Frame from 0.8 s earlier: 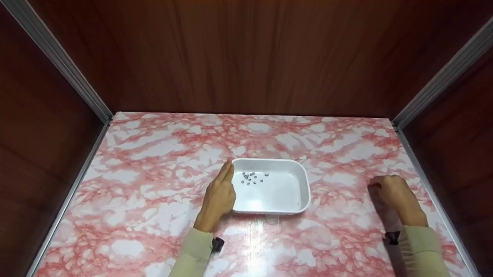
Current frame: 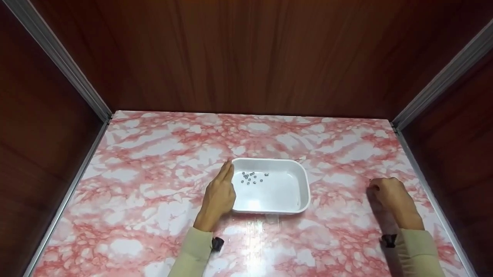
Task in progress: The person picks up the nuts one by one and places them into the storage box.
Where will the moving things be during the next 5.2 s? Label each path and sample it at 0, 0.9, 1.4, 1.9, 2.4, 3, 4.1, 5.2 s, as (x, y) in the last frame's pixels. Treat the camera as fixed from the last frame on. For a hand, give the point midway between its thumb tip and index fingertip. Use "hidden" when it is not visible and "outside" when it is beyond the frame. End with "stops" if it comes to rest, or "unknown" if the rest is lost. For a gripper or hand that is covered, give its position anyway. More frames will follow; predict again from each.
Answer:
small metal nut: hidden (347, 179) (312, 178) (283, 174) (268, 171) (249, 173) hidden hidden
right hand: (375, 185) (351, 178) (316, 175) (288, 172) (272, 167) (253, 169) (274, 165) (361, 168)

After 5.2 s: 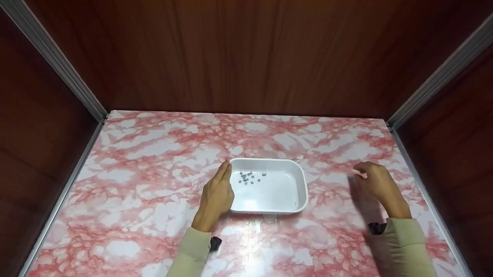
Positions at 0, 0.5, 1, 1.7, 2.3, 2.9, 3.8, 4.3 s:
small metal nut: hidden hidden hidden hidden (342, 169) (319, 166) (272, 169) (256, 168)
right hand: (358, 168) (368, 172) (368, 175) (364, 175) (346, 165) (323, 162) (277, 164) (260, 165)

